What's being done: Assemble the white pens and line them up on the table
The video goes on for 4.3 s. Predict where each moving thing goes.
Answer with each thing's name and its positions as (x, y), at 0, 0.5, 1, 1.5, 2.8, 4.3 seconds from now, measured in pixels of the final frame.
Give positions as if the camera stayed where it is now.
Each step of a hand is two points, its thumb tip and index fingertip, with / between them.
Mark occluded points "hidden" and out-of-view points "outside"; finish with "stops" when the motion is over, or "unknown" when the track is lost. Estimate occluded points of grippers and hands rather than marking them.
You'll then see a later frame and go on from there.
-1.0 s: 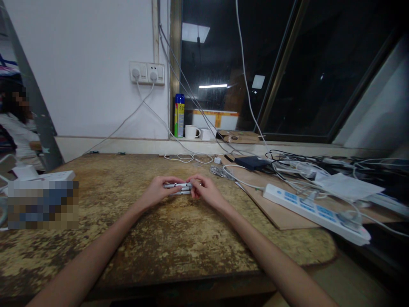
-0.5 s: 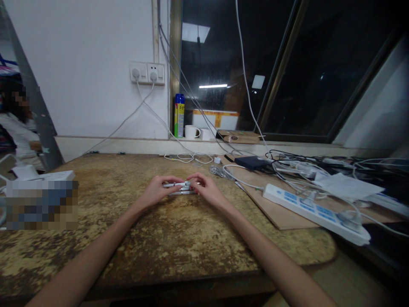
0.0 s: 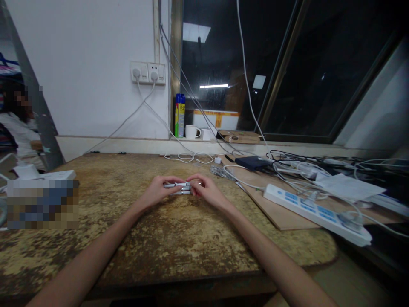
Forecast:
white pen with grey grip: (181, 185) (181, 185) (181, 184) (178, 182) (208, 179) (210, 176)
left hand: (183, 188)/(186, 184) (183, 188)/(186, 184) (183, 187)/(186, 185) (183, 184)/(181, 177) (170, 174)/(174, 183) (170, 176)/(174, 184)
right hand: (191, 184)/(186, 183) (191, 185)/(186, 183) (190, 183)/(186, 182) (191, 180)/(186, 180) (219, 162)/(217, 167) (221, 161)/(220, 163)

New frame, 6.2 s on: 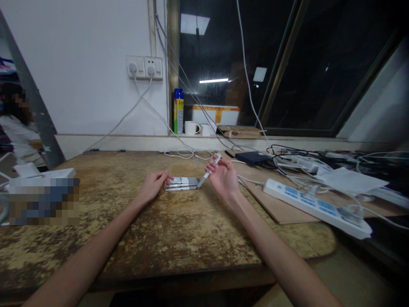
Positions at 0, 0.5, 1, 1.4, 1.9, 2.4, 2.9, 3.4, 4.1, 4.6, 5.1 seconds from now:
white pen with grey grip: (209, 171) (192, 172) (186, 178) (186, 191) (181, 202) (186, 204) stops
white pen with grey grip: hidden hidden hidden hidden hidden hidden (181, 189) (181, 189) (177, 188) (186, 178) (185, 179)
left hand: (169, 172)/(173, 181) (177, 175)/(180, 168) (177, 174)/(176, 175) (174, 193)/(174, 191) (172, 208)/(173, 204) (172, 206)/(173, 204) (164, 190)/(168, 194) (163, 187)/(167, 189) (172, 194)/(174, 189) (179, 179)/(181, 179) (178, 179)/(177, 183)
right hand: (218, 157)/(217, 158) (192, 172)/(191, 172) (196, 170)/(192, 177) (192, 196)/(191, 193) (193, 205)/(191, 203) (202, 189)/(197, 186) (198, 190)/(197, 189) (198, 187)/(198, 187) (195, 189)/(194, 188) (196, 183)/(195, 183) (194, 179)/(195, 187)

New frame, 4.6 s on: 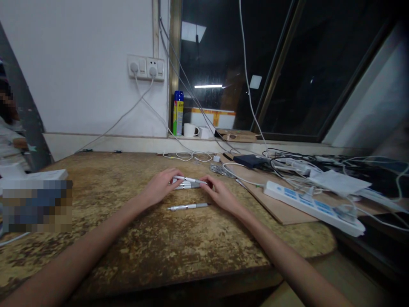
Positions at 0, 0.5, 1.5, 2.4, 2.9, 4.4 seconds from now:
white pen with grey grip: (190, 180) (188, 181) (186, 185) (186, 188) (186, 188) (184, 183)
left hand: (184, 180)/(185, 181) (183, 181)/(181, 185) (179, 184)/(180, 191) (180, 188)/(181, 192) (180, 187)/(180, 194) (180, 185)/(176, 195)
right hand: (201, 184)/(199, 185) (197, 181)/(199, 189) (194, 187)/(191, 187) (193, 187)/(189, 185) (192, 187)/(190, 190) (193, 183)/(192, 181)

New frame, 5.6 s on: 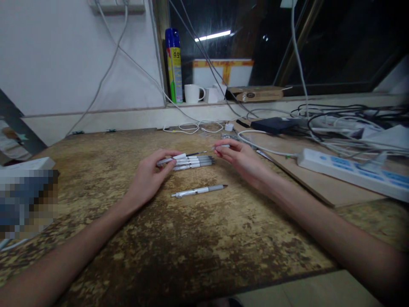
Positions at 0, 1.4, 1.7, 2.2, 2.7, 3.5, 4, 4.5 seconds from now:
grey pen grip tip: (222, 147) (222, 156) (219, 158) (224, 154) (219, 158) hidden hidden hidden
left hand: (177, 162)/(183, 156) (172, 162)/(176, 156) (170, 162)/(174, 155) (170, 162)/(174, 156) (171, 162)/(175, 156) (172, 162)/(179, 158) stops
right hand: (216, 149)/(216, 146) (221, 146)/(220, 160) (218, 154)/(218, 163) (217, 158)/(214, 159) (219, 154)/(217, 160) (222, 148)/(218, 161) stops

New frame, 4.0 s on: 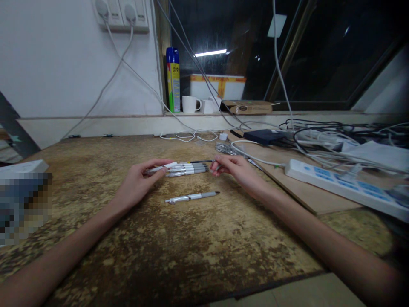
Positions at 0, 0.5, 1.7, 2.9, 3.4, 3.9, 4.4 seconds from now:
white pen with grey grip: (163, 167) (163, 168) (163, 166) (167, 168) (171, 171) (173, 174) (173, 174)
thin black ink refill: (196, 162) (196, 163) (198, 156) (201, 161) (194, 166) (194, 171) (194, 171)
grey pen grip tip: hidden hidden (218, 165) (224, 168) (211, 173) (210, 169) (205, 171)
left hand: (170, 169)/(173, 164) (170, 171)/(172, 166) (169, 169)/(173, 164) (173, 170)/(177, 165) (175, 175)/(180, 167) (176, 179)/(181, 171) (177, 178)/(181, 170)
right hand: (215, 156)/(212, 170) (215, 155)/(212, 171) (217, 154)/(213, 166) (219, 150)/(217, 172) (207, 162)/(205, 174) (202, 170)/(200, 177) (203, 166)/(200, 176)

